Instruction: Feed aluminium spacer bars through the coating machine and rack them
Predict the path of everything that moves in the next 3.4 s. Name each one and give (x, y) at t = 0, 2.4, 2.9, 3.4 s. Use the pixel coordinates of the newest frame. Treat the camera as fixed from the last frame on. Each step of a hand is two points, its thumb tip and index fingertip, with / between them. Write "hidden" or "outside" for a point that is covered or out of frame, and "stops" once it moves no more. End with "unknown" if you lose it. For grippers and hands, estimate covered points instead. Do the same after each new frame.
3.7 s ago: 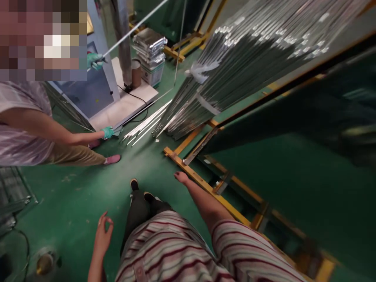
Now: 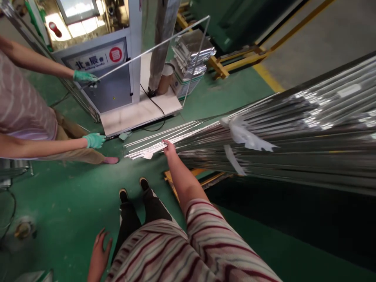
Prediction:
bunch of rectangular aluminium spacer frames: (164, 141) hidden outside outside
small white paper label: (148, 155) hidden outside outside
left hand: (109, 238)/(109, 233) outside outside outside

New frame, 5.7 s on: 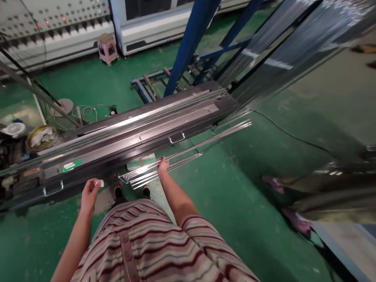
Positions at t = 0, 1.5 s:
small white paper label: (100, 183) (69, 185)
left hand: (102, 183)/(98, 181) (62, 207)/(61, 201)

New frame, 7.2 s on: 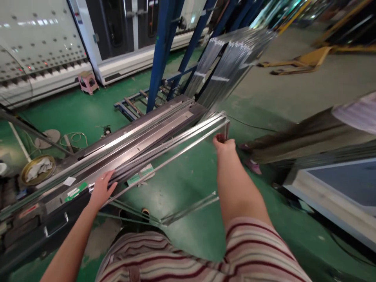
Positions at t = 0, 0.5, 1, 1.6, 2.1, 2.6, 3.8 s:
bunch of rectangular aluminium spacer frames: (170, 153) (186, 150) (177, 154) (155, 168) (166, 188) (183, 196) (207, 202)
single rectangular aluminium spacer frame: hidden hidden hidden (166, 175) (163, 188) hidden (192, 161)
left hand: (116, 183)/(115, 171) (139, 170)/(137, 159) (108, 207)/(106, 199) (73, 201)/(81, 196) (137, 201)/(141, 199) unknown

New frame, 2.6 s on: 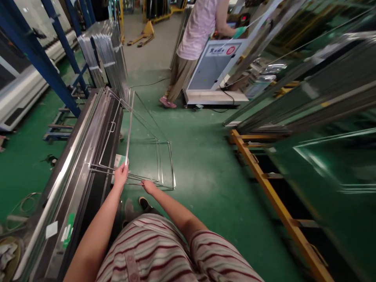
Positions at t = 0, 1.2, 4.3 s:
bunch of rectangular aluminium spacer frames: (141, 150) (153, 141) (91, 150)
right hand: (140, 183)/(142, 185) (148, 176)/(150, 178) (61, 170)/(68, 161)

